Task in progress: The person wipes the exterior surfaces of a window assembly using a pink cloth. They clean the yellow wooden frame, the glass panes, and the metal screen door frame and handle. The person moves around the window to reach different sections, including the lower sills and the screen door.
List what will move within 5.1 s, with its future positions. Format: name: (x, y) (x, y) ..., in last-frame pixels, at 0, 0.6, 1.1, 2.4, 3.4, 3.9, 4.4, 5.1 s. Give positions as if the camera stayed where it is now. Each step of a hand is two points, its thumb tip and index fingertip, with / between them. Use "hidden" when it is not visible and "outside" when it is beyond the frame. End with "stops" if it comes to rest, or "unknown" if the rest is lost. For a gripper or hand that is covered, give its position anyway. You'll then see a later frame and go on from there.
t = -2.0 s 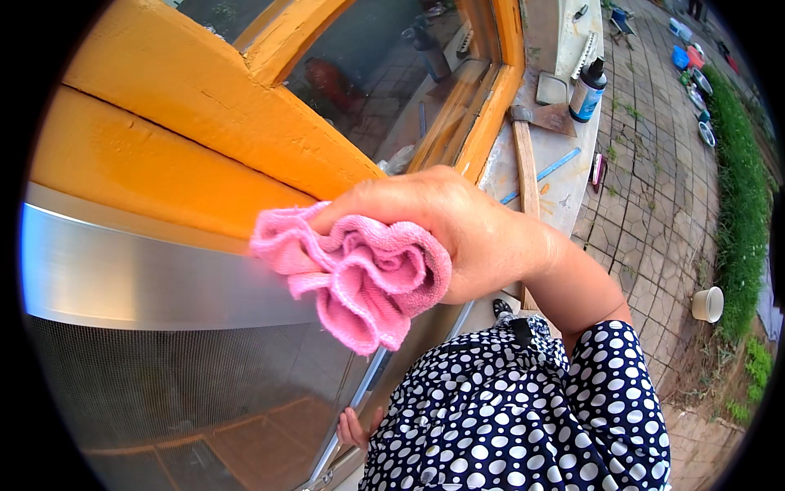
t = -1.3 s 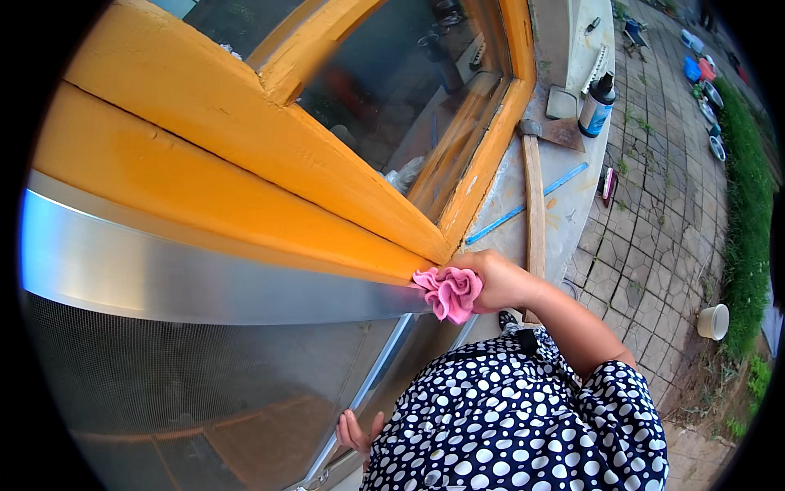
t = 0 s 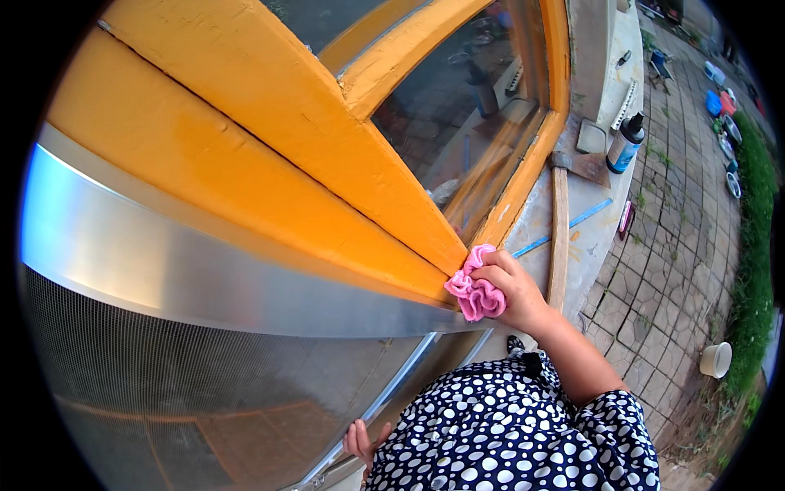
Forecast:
pink cloth: (476, 286) (165, 165) (449, 259) (323, 291) (446, 291) (446, 268) (444, 272) (471, 368)
left hand: (386, 422)/(379, 418) (386, 421)/(362, 422) (386, 424)/(360, 426) (383, 423)/(383, 418) (362, 420)/(365, 410) (357, 402)/(360, 396) (341, 408)/(345, 402) (329, 389)/(320, 387)
right hand: (475, 300)/(471, 274) (310, 201)/(295, 126) (453, 278)/(448, 246) (352, 312)/(353, 351) (463, 297)/(452, 277) (456, 260)/(443, 251) (455, 270)/(446, 264) (470, 368)/(471, 360)

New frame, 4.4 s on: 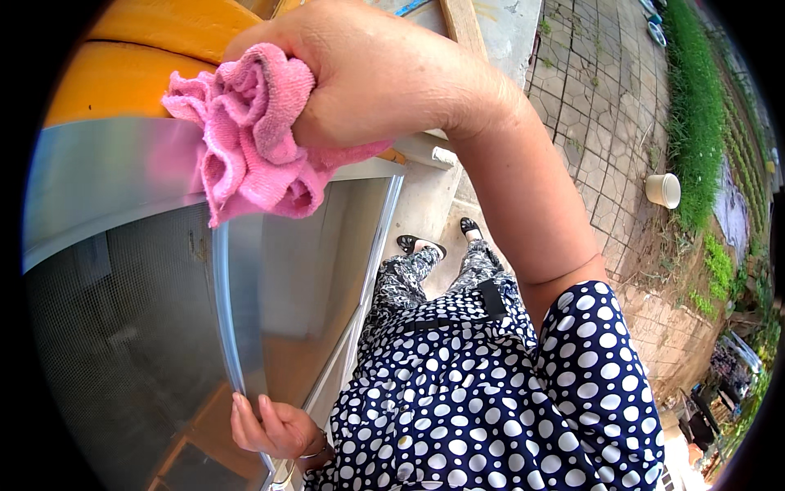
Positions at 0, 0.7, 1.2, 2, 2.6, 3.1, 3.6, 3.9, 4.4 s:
pink cloth: (251, 135) (398, 240) (403, 194) (368, 170) (315, 172) (342, 177) (351, 165) (321, 176) (104, 233)
left hand: (256, 404)/(254, 396) (241, 366)/(231, 370) (225, 373)/(213, 376) (212, 377)/(199, 381) (233, 365)/(218, 367) (231, 359)/(217, 364) (230, 363)/(213, 368) (235, 362)/(220, 366) (241, 368)/(226, 372)
right hand: (269, 119)/(255, 117) (397, 240)/(394, 230) (400, 191)/(396, 184) (361, 168)/(363, 161) (304, 186)/(298, 161) (347, 190)/(341, 165) (340, 167)/(343, 154) (312, 192)/(306, 163) (119, 286)/(82, 239)

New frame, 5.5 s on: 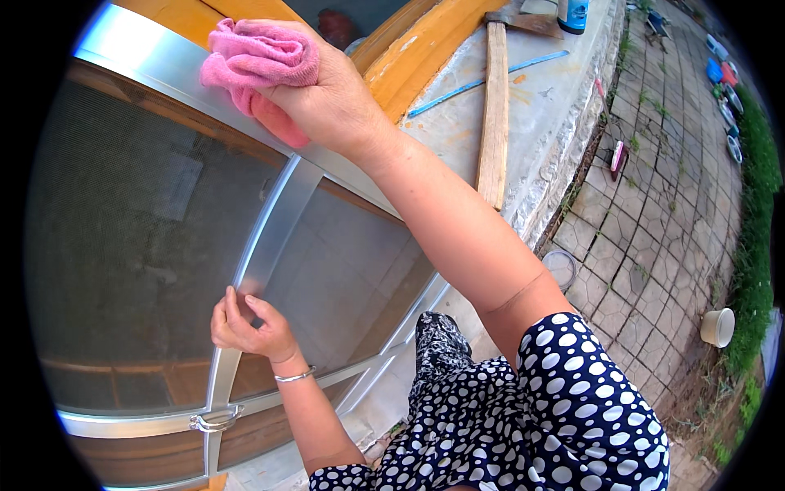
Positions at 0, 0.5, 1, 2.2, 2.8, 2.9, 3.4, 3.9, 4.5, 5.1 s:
pink cloth: (260, 68) (358, 166) (170, 118) (291, 128) (234, 335) (232, 361) (222, 386) (312, 175) (262, 314) (224, 389)
left hand: (245, 297)/(229, 287) (246, 297)/(230, 287) (247, 295)/(231, 282) (273, 299)/(257, 280) (326, 404)/(317, 392) (315, 410)/(304, 398) (235, 399)/(212, 401) stops
right hand: (242, 103)/(245, 43) (360, 188)/(360, 139) (194, 86)/(176, 62) (289, 130)/(272, 95) (246, 335)/(219, 337) (245, 360)/(219, 366) (243, 391)/(220, 395) (326, 185)/(288, 170) (274, 315)/(248, 320) (252, 402)/(231, 406)

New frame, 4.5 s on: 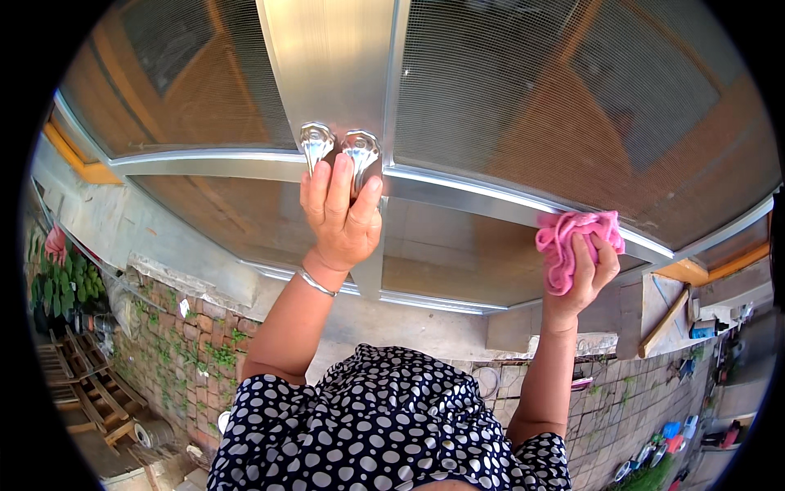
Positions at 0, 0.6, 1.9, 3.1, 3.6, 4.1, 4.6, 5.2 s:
pink cloth: (574, 243) (410, 186) (570, 238) (641, 265) (596, 240) (416, 181) (575, 254) (588, 293)
left hand: (365, 196)/(379, 176) (371, 196)/(367, 174) (358, 197)/(351, 170) (353, 197)/(348, 169) (360, 197)/(352, 170) (366, 195)/(367, 170) (352, 200)/(348, 174) (352, 190)/(337, 167)
right hand: (553, 244)/(573, 233) (404, 236)/(393, 209) (547, 249)/(562, 229) (631, 269)/(644, 259) (572, 244)/(589, 228) (400, 227)/(389, 199) (555, 260)/(584, 251) (576, 289)/(598, 287)

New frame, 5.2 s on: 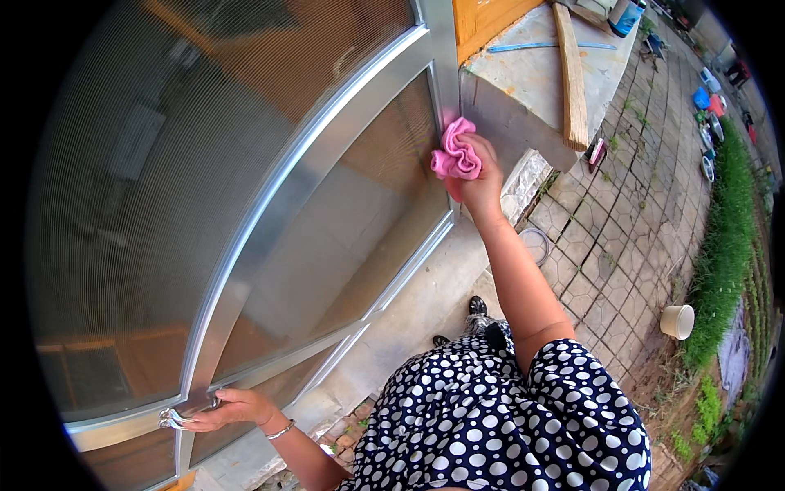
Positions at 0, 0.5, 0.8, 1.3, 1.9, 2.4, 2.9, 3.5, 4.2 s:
pink cloth: (456, 152) (456, 198) (449, 170) (441, 104) (464, 187) (464, 158) (461, 86) (311, 372) (292, 349)
right hand: (444, 163)/(456, 136) (457, 189)/(462, 179) (444, 170)/(452, 151) (433, 104)/(443, 74) (458, 178)/(465, 167) (460, 147)/(468, 133) (460, 84)/(470, 65) (330, 371)/(300, 373) (310, 351)/(292, 360)

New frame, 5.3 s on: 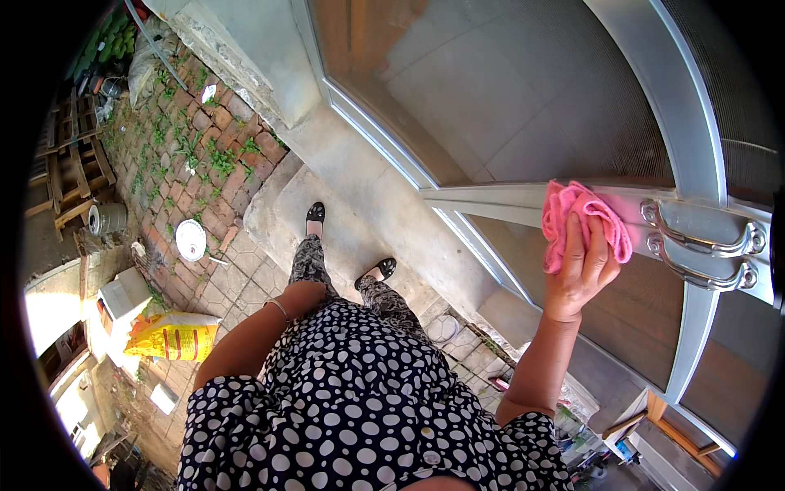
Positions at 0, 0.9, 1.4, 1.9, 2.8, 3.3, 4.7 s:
pink cloth: (581, 223) (522, 214) (550, 209) (567, 220) (523, 223) (481, 209) (477, 204)
left hand: (320, 307)/(321, 304) (347, 304)/(359, 303) (384, 344)/(380, 336) (383, 358)/(384, 357) (372, 237)/(373, 233) (365, 233)/(369, 234) (378, 227)/(377, 225)
right hand: (564, 239)/(573, 216) (503, 228)/(506, 203) (537, 232)/(544, 211) (545, 218)/(555, 209) (519, 217)/(526, 222) (479, 203)/(490, 204) (481, 196)/(479, 196)

